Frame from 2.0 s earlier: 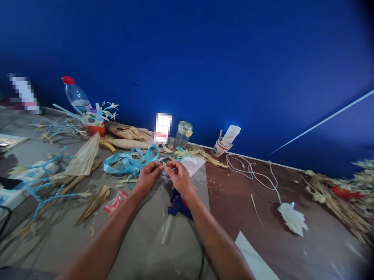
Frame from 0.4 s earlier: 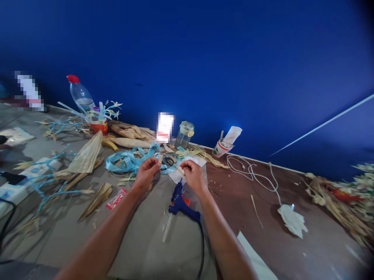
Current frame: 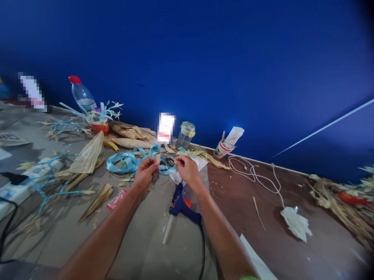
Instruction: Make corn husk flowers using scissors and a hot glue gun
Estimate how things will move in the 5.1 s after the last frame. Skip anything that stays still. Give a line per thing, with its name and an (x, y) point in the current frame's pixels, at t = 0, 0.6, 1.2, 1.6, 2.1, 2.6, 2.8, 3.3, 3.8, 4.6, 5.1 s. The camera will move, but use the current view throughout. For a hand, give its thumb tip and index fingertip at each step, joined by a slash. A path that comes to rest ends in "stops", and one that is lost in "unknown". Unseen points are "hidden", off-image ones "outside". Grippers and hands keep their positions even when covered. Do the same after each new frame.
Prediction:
small corn husk piece: (158, 159) (157, 158) (155, 158) (157, 157) (155, 157) (158, 157) (159, 157) (171, 168) (166, 167) (172, 168) (173, 167)
black-handled scissors: (168, 162) (172, 158) (176, 155) (178, 155) (182, 162) (164, 171) (165, 172) (180, 163) (175, 165) (178, 166) (185, 162)
left hand: (160, 162)/(156, 164) (159, 162)/(155, 164) (157, 161)/(154, 162) (158, 161)/(155, 163) (158, 160)/(155, 163) (159, 161)/(156, 165) (160, 161)/(157, 166) (171, 172)/(165, 175) (163, 162)/(161, 166) (173, 171)/(168, 176) (173, 174)/(172, 173)
right hand: (176, 162)/(174, 162) (161, 165)/(165, 157) (175, 159)/(179, 150) (171, 157)/(172, 152) (177, 167)/(176, 164) (159, 174)/(158, 169) (159, 174)/(159, 167) (174, 165)/(178, 157) (169, 169)/(172, 162) (174, 167)/(177, 159) (178, 164)/(183, 158)

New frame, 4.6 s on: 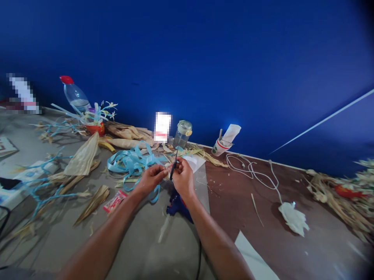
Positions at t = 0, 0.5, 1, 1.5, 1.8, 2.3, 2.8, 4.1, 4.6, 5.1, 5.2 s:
small corn husk piece: (168, 168) (170, 167) (166, 166) (158, 163) (156, 160) (156, 160) (154, 159) (155, 158) (157, 160) (167, 165) (164, 165)
black-handled scissors: (174, 165) (181, 162) (178, 162) (161, 173) (159, 174) (159, 174) (158, 173) (159, 174) (167, 170) (178, 162) (176, 162)
left hand: (170, 171)/(164, 176) (170, 173)/(169, 172) (166, 168)/(164, 172) (157, 161)/(154, 167) (156, 161)/(154, 167) (157, 161)/(155, 167) (155, 161)/(154, 168) (156, 161)/(154, 168) (158, 162)/(155, 168) (167, 169)/(161, 175) (164, 166)/(159, 172)
right hand: (170, 167)/(174, 158) (175, 163)/(180, 157) (172, 165)/(177, 158) (156, 178)/(158, 168) (154, 180)/(156, 170) (154, 179)/(154, 170) (154, 179)/(153, 172) (155, 179)/(153, 174) (161, 172)/(162, 165) (170, 166)/(174, 159) (169, 167)/(173, 160)

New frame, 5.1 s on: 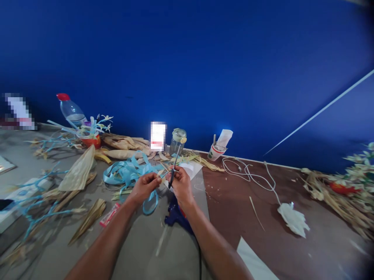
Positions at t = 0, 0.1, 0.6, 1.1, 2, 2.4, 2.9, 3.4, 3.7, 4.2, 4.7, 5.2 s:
small corn husk piece: (163, 174) (160, 174) (162, 177) (160, 178) (146, 172) stops
black-handled scissors: (174, 170) (173, 170) (173, 173) (166, 176) (152, 188) stops
left hand: (163, 178)/(158, 184) (161, 175)/(156, 181) (161, 176)/(159, 176) (159, 174)/(156, 176) (149, 169)/(145, 174) stops
right hand: (166, 175)/(170, 167) (165, 175)/(170, 168) (166, 175)/(171, 169) (161, 179)/(165, 171) (150, 194)/(151, 186) (150, 194)/(150, 188) (150, 195)/(149, 189) stops

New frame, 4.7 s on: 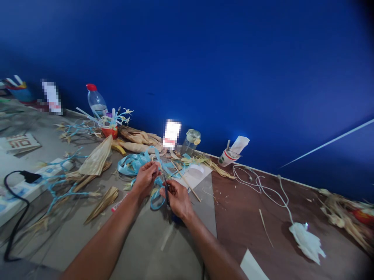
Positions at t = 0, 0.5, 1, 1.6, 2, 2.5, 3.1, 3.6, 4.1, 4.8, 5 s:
small corn husk piece: (159, 165) (160, 165) (160, 165) (161, 165) (160, 165) (162, 166) (161, 166) (167, 169) (171, 172) (173, 172) (174, 170)
left hand: (161, 163)/(157, 169) (163, 165)/(157, 170) (163, 164)/(158, 170) (162, 163)/(158, 169) (162, 163)/(158, 169) (163, 164)/(158, 168) (163, 164)/(160, 167) (167, 167)/(164, 170) (171, 170)/(167, 173) (173, 171)/(170, 174) (170, 169)/(174, 170)

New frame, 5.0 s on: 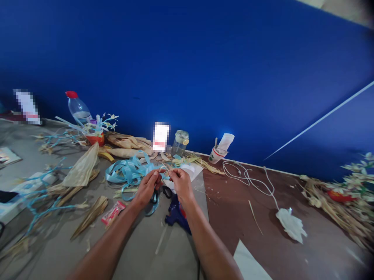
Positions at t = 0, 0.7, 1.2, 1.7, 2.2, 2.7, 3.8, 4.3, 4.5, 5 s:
small corn husk piece: (164, 173) (166, 174) (167, 174) (168, 172) (167, 175) (166, 172) (157, 168) (156, 166) stops
blue hot glue gun: (175, 214) (175, 214) (175, 214) (175, 214) (175, 214) (175, 214) (175, 214) (175, 212) (175, 209) (166, 191)
left hand: (159, 171)/(164, 172) (163, 176)/(162, 177) (166, 178)/(165, 180) (166, 178)/(164, 177) (167, 178)/(165, 178) (165, 176)/(164, 176) (156, 170)/(156, 171) (154, 170)/(153, 169) stops
right hand: (170, 171)/(169, 176) (171, 170)/(170, 175) (171, 171)/(170, 175) (171, 171)/(171, 178) (169, 173)/(169, 177) (169, 172)/(169, 178) (173, 195)/(173, 193) (180, 223)/(180, 213) (182, 218)/(178, 209) (163, 206)/(167, 193)

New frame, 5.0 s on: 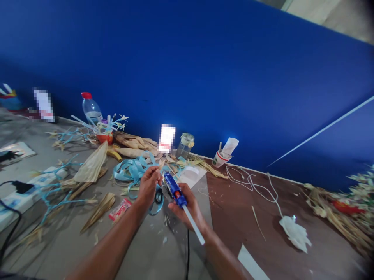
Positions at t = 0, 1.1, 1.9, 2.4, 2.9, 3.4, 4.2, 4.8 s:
right hand: (170, 205)/(174, 192) (168, 194)/(172, 196) stops

